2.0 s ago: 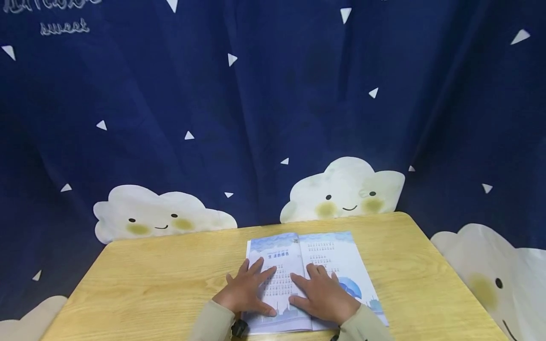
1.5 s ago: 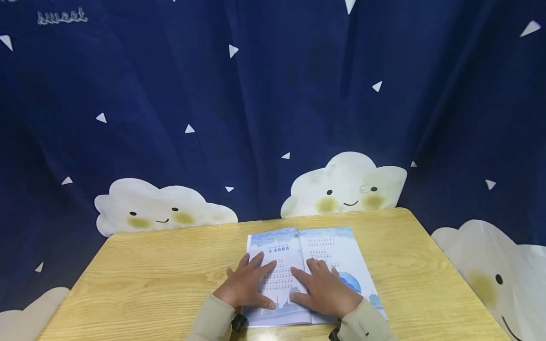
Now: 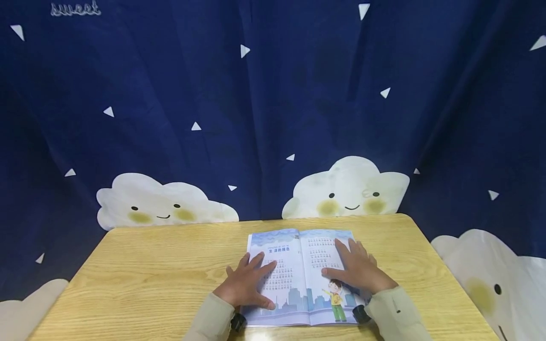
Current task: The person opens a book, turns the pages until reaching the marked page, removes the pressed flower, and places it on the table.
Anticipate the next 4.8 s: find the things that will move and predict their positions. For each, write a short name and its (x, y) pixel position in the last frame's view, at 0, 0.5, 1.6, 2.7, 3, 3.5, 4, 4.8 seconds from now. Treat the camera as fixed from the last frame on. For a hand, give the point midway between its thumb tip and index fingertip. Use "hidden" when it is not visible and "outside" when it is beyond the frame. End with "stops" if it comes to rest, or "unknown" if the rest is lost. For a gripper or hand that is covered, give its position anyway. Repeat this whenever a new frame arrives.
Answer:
right hand: (331, 255) (334, 258) (335, 258) (339, 247) (338, 241) (348, 229) (352, 235) (321, 254)

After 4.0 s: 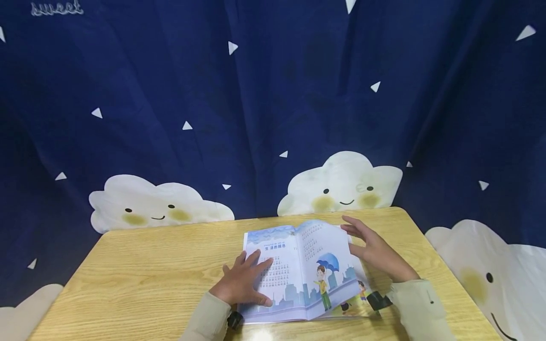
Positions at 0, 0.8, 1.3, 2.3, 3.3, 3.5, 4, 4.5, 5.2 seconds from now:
right hand: (346, 230) (316, 250) (302, 265) (295, 271) (292, 272) (292, 272) (293, 268) (308, 252) (329, 252)

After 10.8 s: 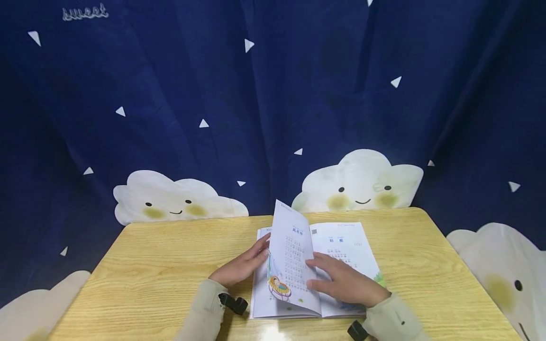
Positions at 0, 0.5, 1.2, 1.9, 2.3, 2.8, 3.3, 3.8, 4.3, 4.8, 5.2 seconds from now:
left hand: (272, 242) (265, 228) (292, 265) unknown
right hand: (309, 271) (306, 277) (304, 279) (304, 277) (316, 266) (339, 252) (346, 253) stops

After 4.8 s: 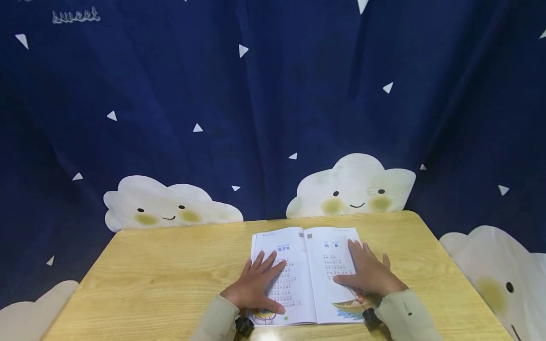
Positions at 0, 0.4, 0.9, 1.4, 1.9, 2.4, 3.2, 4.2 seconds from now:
right hand: (343, 258) (343, 258) (343, 258) (343, 259) (344, 258) (340, 252) (348, 234) (369, 222)

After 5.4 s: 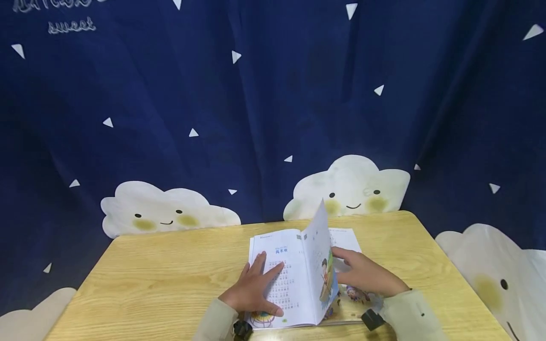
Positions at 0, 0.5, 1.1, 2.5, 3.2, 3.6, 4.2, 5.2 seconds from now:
left hand: (286, 286) (285, 286) (270, 251) (279, 258) (288, 285) (288, 285) (288, 284) (282, 289)
right hand: (323, 260) (312, 272) (306, 275) (296, 285) (297, 284) (301, 277) (331, 256) (340, 256)

